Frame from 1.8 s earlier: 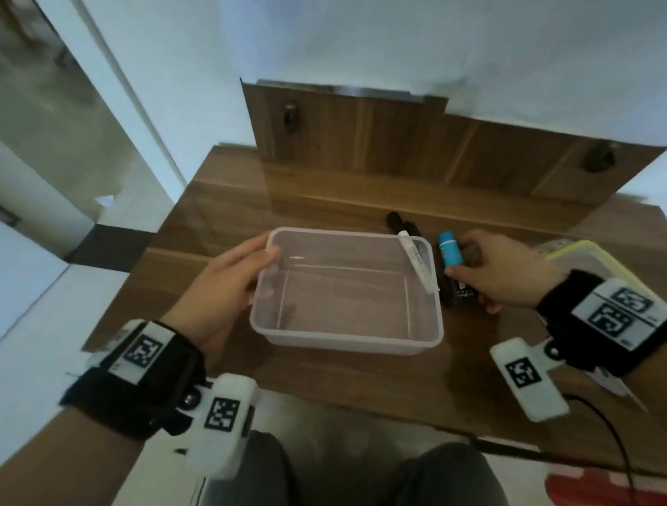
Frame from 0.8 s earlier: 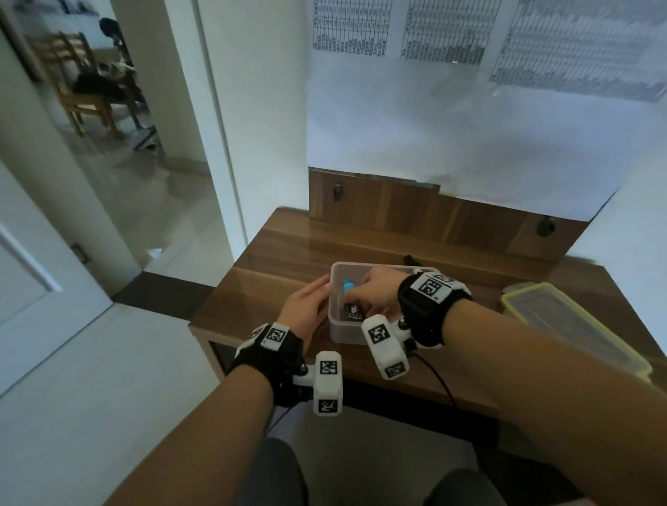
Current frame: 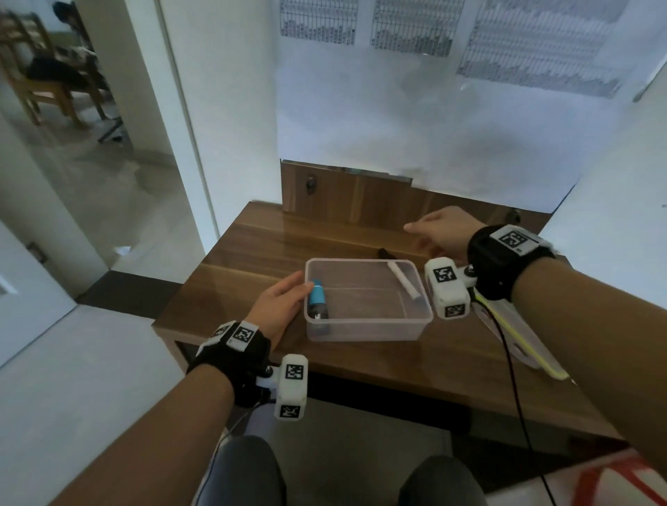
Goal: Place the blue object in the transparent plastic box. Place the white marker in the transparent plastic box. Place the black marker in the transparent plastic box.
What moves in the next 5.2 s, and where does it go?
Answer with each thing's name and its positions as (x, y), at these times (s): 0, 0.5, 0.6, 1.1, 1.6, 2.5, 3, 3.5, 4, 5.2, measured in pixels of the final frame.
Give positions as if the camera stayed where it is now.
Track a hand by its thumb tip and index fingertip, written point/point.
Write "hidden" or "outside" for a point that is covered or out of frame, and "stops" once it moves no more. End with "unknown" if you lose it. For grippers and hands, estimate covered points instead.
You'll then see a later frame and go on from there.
white marker with black cap: (399, 274) (399, 274) (399, 274) (410, 218) (360, 290) (371, 296) stops
thin black marker: hidden hidden hidden hidden hidden hidden hidden (403, 236) (358, 309) (377, 319)
right hand: (405, 226)/(407, 235) (411, 294)/(422, 301) (412, 294)/(421, 303) (436, 244)/(436, 241) (393, 288)/(396, 283) (424, 279)/(431, 277) (416, 293)/(420, 298) (422, 256)/(420, 252) (391, 303)/(384, 306) (489, 313)/(503, 317)

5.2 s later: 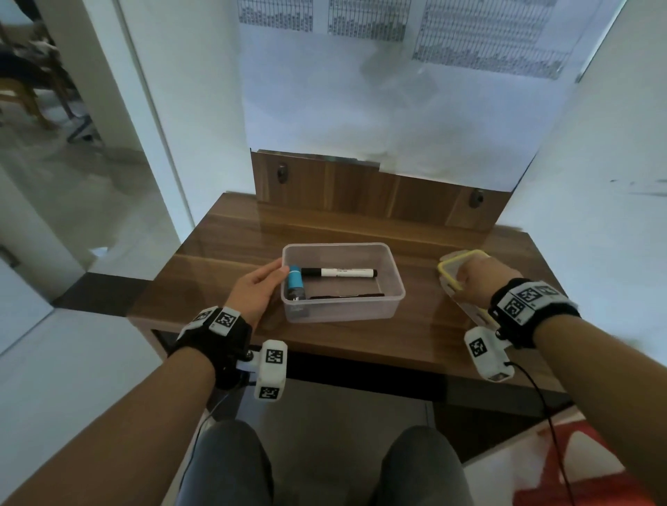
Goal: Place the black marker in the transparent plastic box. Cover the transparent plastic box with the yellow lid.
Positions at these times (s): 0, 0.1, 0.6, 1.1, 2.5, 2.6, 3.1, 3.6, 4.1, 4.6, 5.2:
clear lid with yellow rim: (484, 289) (484, 289) (479, 286) (475, 286) (338, 244) (342, 250) (332, 266) (335, 262) (342, 265) stops
left hand: (287, 267)/(286, 258) (288, 267)/(288, 258) (289, 268)/(288, 260) (289, 268)/(290, 260) (292, 250)/(278, 233) (294, 254)/(280, 239) (288, 263)/(275, 257) (293, 260)/(288, 255) (291, 265)/(288, 260) (292, 264)/(301, 285) (295, 262)/(300, 287)
right hand: (451, 284)/(464, 288) (444, 277)/(460, 291) (457, 313)/(488, 266) (456, 322)/(483, 274) (408, 234)/(413, 235) (411, 248)/(411, 247) (392, 261)/(397, 256) (401, 262)/(402, 255) (404, 266)/(405, 259) (403, 265)/(404, 261) (405, 268)/(399, 267)

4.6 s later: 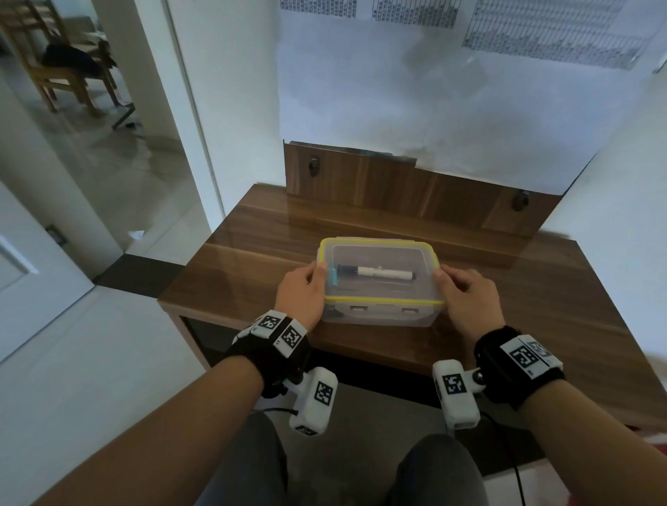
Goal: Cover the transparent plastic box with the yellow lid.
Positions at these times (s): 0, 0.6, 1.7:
left hand: (320, 261)/(328, 283) (323, 259)/(326, 285) (329, 247)/(331, 275)

